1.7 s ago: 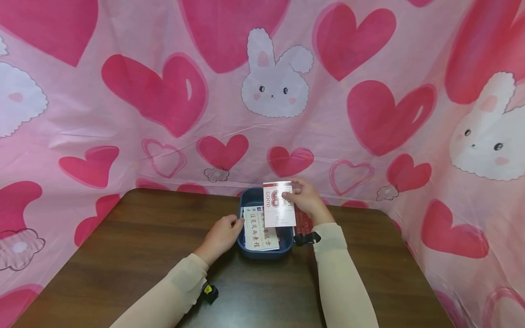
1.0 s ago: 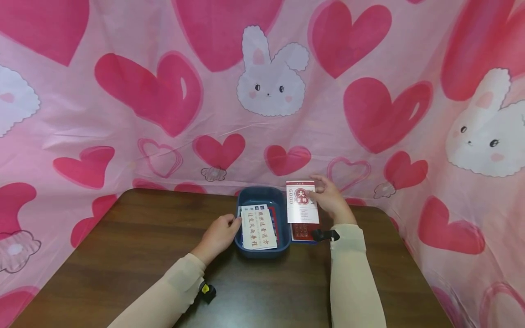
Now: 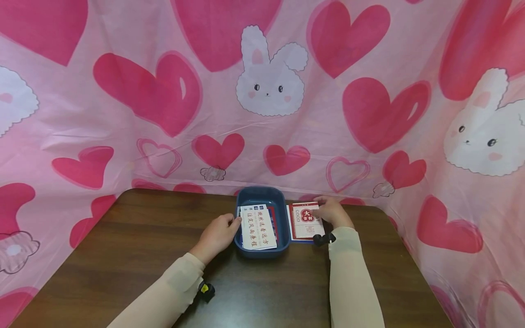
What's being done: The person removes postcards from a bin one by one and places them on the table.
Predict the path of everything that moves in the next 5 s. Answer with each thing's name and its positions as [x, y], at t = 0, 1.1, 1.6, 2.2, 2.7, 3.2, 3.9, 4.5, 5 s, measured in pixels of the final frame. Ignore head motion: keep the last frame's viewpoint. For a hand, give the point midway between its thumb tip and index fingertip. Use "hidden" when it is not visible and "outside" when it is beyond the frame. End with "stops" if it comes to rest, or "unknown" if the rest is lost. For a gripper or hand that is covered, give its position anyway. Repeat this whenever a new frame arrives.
cream postcard with red calligraphy: [259, 229] [259, 229] [259, 229] [259, 229] [259, 229] [256, 229] [262, 224] [267, 214] [286, 196]
right hand: [314, 209] [312, 211] [305, 201] [278, 191] [261, 207] [257, 218] [262, 206] [271, 197] [294, 183]

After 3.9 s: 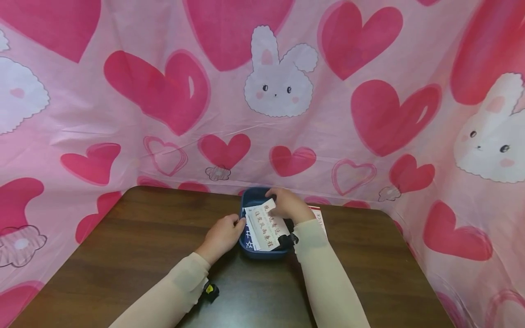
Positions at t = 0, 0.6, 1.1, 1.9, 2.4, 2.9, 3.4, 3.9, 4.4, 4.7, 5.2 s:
cream postcard with red calligraphy: [267, 225] [273, 215] [293, 197] [318, 217] [315, 221] [312, 222] [313, 222] stops
right hand: [267, 206] [276, 198] [300, 184] [324, 203] [320, 208] [319, 212] [318, 211] [309, 196] [276, 195] [266, 204] [262, 213]

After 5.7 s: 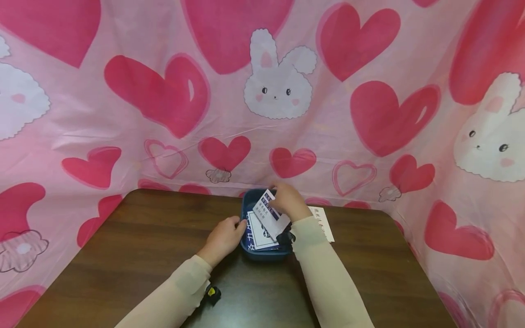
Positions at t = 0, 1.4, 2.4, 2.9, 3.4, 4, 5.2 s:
white postcard with blue text bars: [272, 213] [329, 214] [317, 223] [316, 223] [316, 224] [311, 224] [311, 224]
right hand: [270, 197] [334, 202] [324, 212] [323, 213] [322, 211] [292, 196] [268, 219]

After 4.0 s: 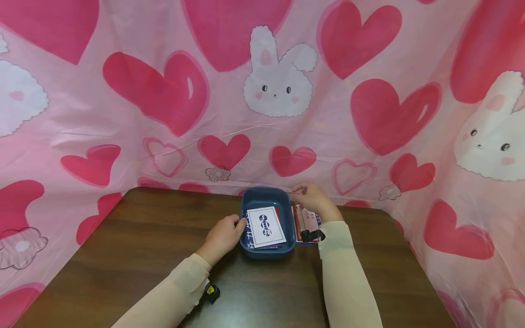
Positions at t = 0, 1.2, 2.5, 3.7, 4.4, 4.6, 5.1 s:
white postcard with blue emblem and border: [266, 227] [265, 227] [300, 205] [324, 221] stops
right hand: [291, 195] [268, 217] [306, 192] [331, 214] [331, 217] [332, 215] [317, 197]

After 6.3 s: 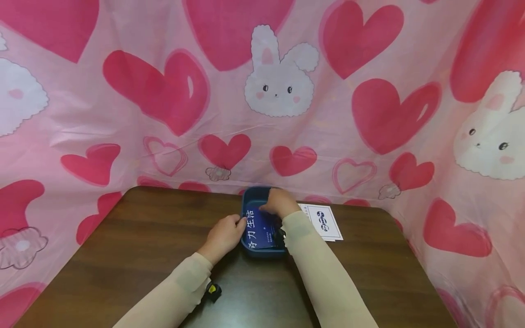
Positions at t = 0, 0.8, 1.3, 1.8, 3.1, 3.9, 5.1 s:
dark blue postcard with large white characters: [262, 227] [266, 223] [276, 216] [293, 206] [331, 216] [327, 223] [329, 226]
right hand: [264, 205] [269, 201] [279, 196] [297, 185] [336, 199] [332, 209] [302, 194]

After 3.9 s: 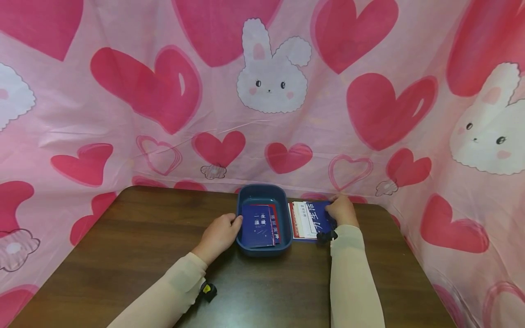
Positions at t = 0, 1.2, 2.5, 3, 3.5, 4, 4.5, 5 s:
blue postcard with small white text: [258, 225] [258, 225] [256, 227] [258, 227] [264, 212] [287, 197] [320, 195] [332, 210]
right hand: [329, 206] [298, 191] [258, 212] [261, 213] [269, 194] [294, 183] [328, 181] [340, 198]

